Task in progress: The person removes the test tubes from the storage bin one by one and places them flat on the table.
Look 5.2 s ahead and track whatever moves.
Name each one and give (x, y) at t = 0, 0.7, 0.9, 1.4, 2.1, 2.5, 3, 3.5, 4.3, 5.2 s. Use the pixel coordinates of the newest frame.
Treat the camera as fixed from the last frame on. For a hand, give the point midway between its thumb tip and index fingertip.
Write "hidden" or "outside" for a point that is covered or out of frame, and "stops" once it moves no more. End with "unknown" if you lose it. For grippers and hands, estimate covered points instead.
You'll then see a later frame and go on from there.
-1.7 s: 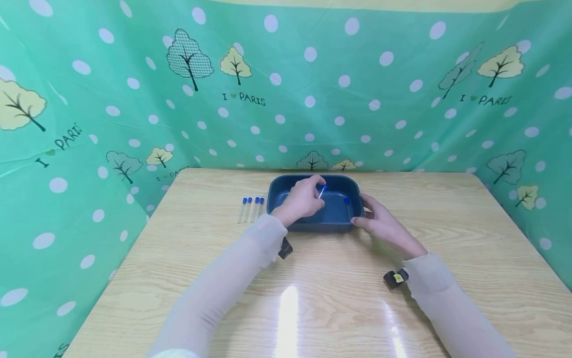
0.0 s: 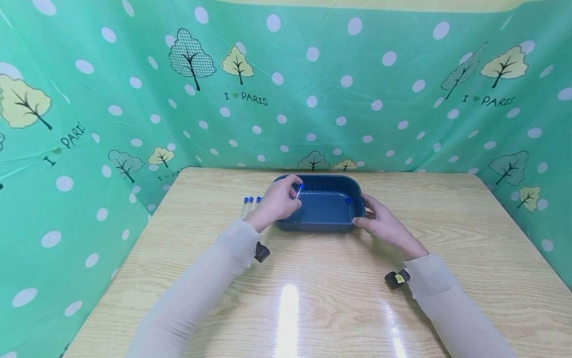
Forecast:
clear test tube with blue cap: (299, 193) (286, 194) (284, 195) (274, 195) (259, 196) (251, 197) (244, 199) (239, 203) (238, 207) (238, 208)
left hand: (297, 192) (286, 192) (283, 193) (273, 194) (257, 195) (250, 195) (243, 197) (236, 200) stops

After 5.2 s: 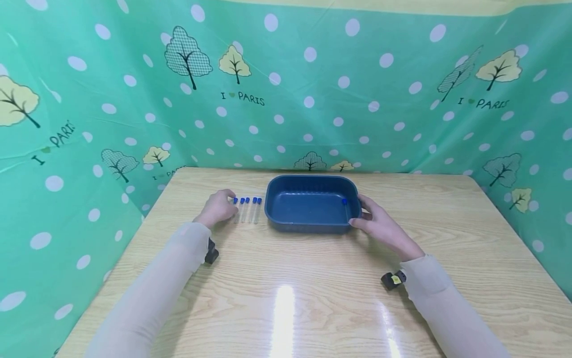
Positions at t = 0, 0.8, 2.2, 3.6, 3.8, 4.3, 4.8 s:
left hand: (229, 203) (229, 202) (241, 200) (266, 196) (271, 196) (286, 196) (297, 197)

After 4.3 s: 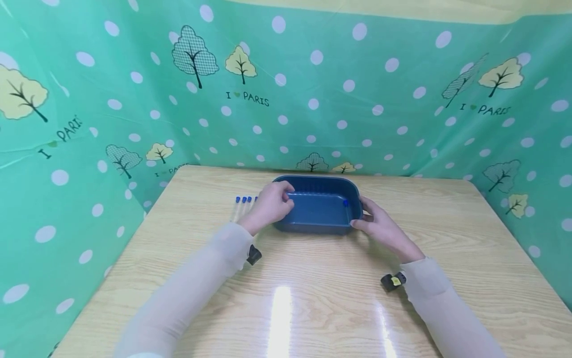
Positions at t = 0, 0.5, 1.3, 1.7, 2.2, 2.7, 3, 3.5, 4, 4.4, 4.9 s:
left hand: (289, 196) (300, 198) (319, 200) (329, 201) (336, 204) (339, 206) (341, 205) (343, 204) (345, 204) stops

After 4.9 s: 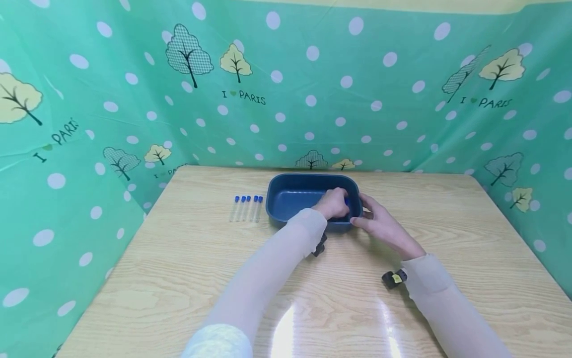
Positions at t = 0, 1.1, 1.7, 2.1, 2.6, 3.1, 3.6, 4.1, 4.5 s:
clear test tube with blue cap: (348, 207) (343, 204) (337, 199) (336, 198) (334, 197) (329, 196) (325, 196) (319, 196) (312, 196)
left hand: (347, 205) (340, 203) (339, 197) (339, 196) (336, 196) (331, 195) (327, 195) (320, 195) (313, 195)

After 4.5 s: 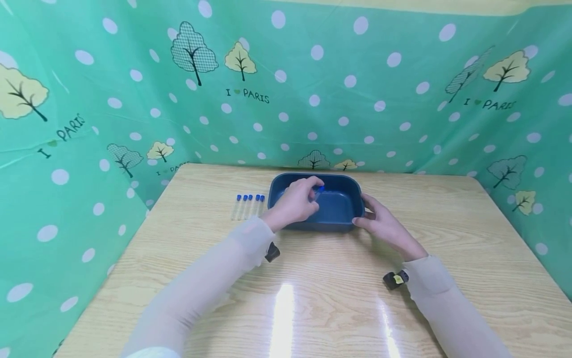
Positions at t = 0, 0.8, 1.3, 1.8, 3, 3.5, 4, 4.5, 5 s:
clear test tube with blue cap: (316, 195) (303, 195) (293, 196) (279, 196) (257, 193) (248, 194) (240, 196) (234, 199) (230, 203)
left hand: (317, 194) (302, 194) (292, 195) (278, 195) (255, 193) (245, 193) (238, 193) (230, 196) (226, 198)

